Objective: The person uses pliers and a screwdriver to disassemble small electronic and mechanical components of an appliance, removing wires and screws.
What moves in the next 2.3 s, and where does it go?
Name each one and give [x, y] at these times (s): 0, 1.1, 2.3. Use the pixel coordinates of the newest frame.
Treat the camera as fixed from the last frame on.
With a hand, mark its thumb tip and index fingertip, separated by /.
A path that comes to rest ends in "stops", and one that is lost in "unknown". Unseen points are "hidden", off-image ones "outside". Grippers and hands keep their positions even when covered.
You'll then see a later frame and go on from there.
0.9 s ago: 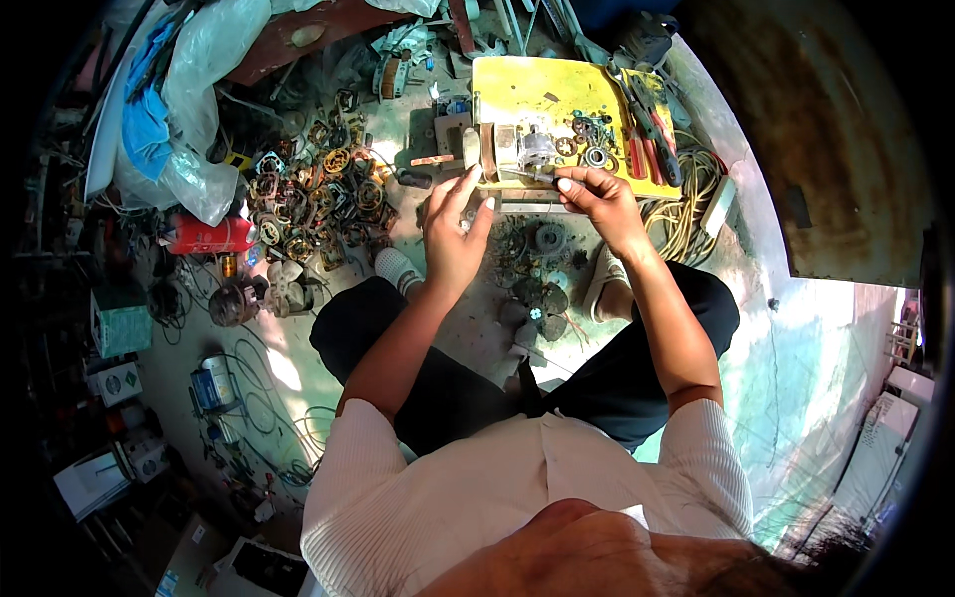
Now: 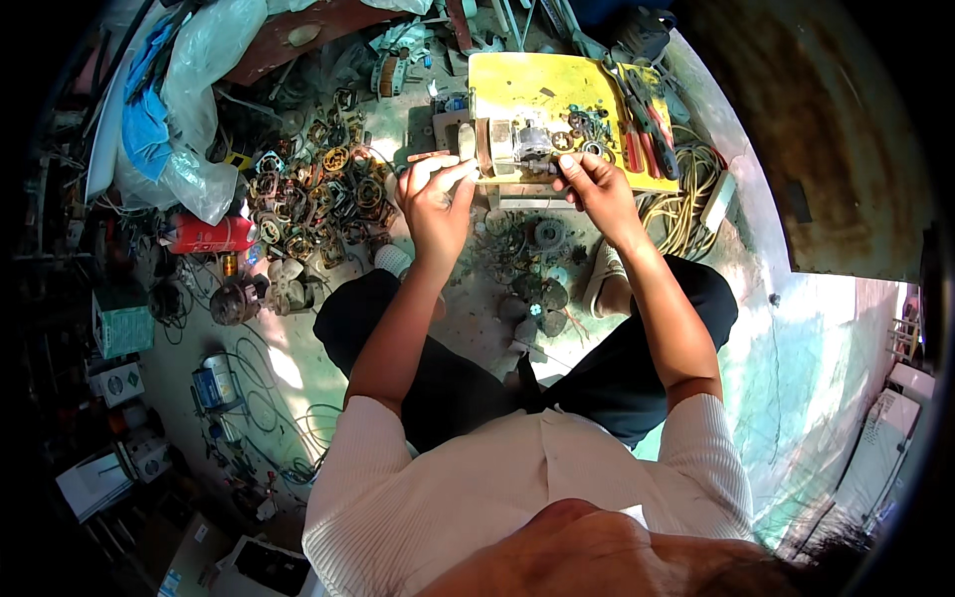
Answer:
thin metal motor shaft: [522, 178] [527, 159] [524, 160]
right hand: [562, 160]/[555, 169] [568, 146]/[569, 157] [560, 158]/[555, 148]

